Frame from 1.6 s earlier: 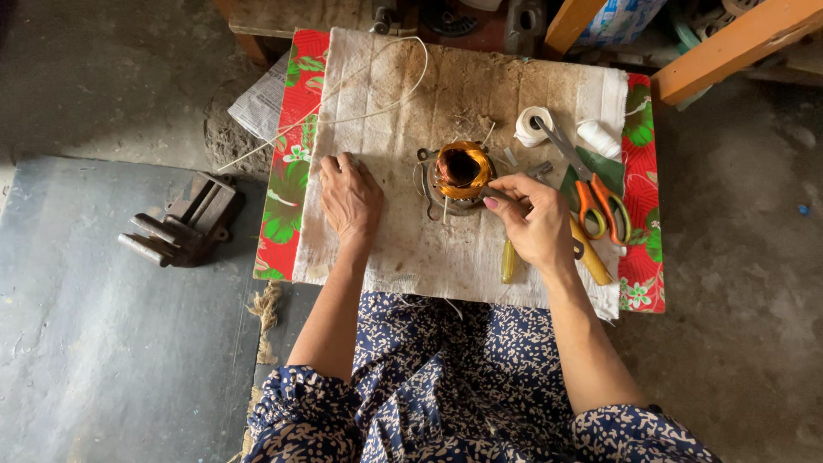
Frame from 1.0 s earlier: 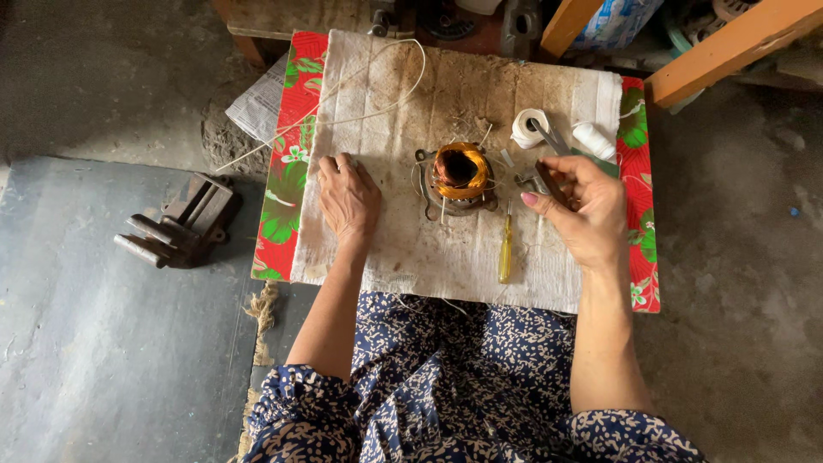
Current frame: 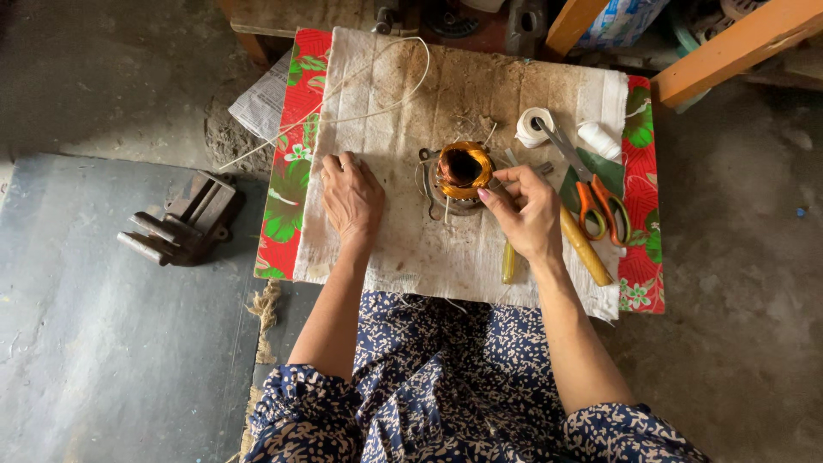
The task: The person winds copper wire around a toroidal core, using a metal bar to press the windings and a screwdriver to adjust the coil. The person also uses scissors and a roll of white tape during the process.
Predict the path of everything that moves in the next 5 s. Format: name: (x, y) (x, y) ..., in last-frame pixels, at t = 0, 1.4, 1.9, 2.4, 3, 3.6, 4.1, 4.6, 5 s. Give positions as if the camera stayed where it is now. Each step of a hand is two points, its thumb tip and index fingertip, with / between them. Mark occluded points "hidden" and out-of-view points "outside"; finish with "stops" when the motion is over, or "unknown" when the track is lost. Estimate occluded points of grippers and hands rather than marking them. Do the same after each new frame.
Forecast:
flat grey metal bar: (511, 202) (526, 205) (585, 180) (528, 223) (516, 211) (513, 208) (532, 207) (539, 199) (511, 192)
right hand: (484, 192)/(496, 179) (496, 189)/(511, 178) (559, 169)/(577, 161) (507, 219)/(515, 218) (488, 207)/(499, 190) (486, 202)/(492, 188) (504, 196)/(513, 180) (537, 178)/(530, 174) (506, 191)/(502, 172)

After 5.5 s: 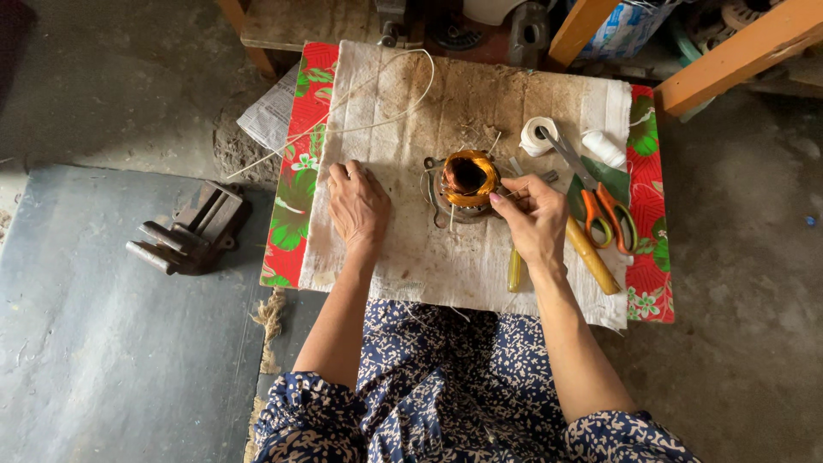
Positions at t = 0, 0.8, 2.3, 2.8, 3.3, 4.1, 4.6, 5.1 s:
flat grey metal bar: (518, 203) (559, 197) (486, 211) (482, 210) (480, 210) (519, 212) (480, 212) (481, 209)
right hand: (493, 196)/(501, 183) (528, 187)/(541, 173) (465, 207)/(475, 188) (460, 205)/(465, 189) (461, 201)/(465, 192) (494, 206)/(502, 192) (460, 208)/(470, 190) (461, 204)/(465, 196)

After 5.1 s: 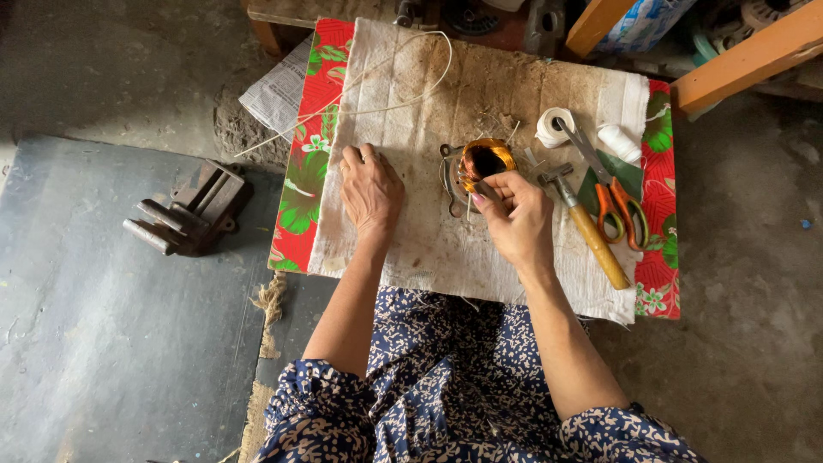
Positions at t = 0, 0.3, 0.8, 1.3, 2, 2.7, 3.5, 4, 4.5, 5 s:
flat grey metal bar: (496, 201) (499, 201) (568, 182) (506, 195) (507, 197) (517, 194) (506, 198) (502, 196) (512, 199) (563, 190)
right hand: (476, 195)/(480, 187) (480, 195)/(484, 185) (546, 179)/(554, 163) (501, 182)/(503, 175) (476, 181)/(492, 169) (487, 175)/(501, 169) (468, 184)/(494, 169) (476, 176)/(492, 167) (483, 181)/(500, 170) (535, 181)/(556, 162)

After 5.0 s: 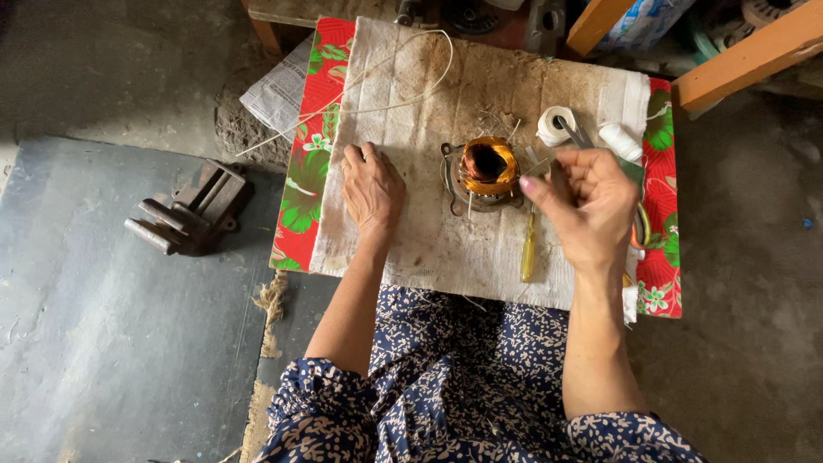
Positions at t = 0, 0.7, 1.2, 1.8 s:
flat grey metal bar: (563, 188) (496, 201) (496, 192) (516, 183)
right hand: (535, 179)/(557, 160) (481, 198)/(496, 183) (480, 190)/(483, 181) (507, 182)/(513, 171)

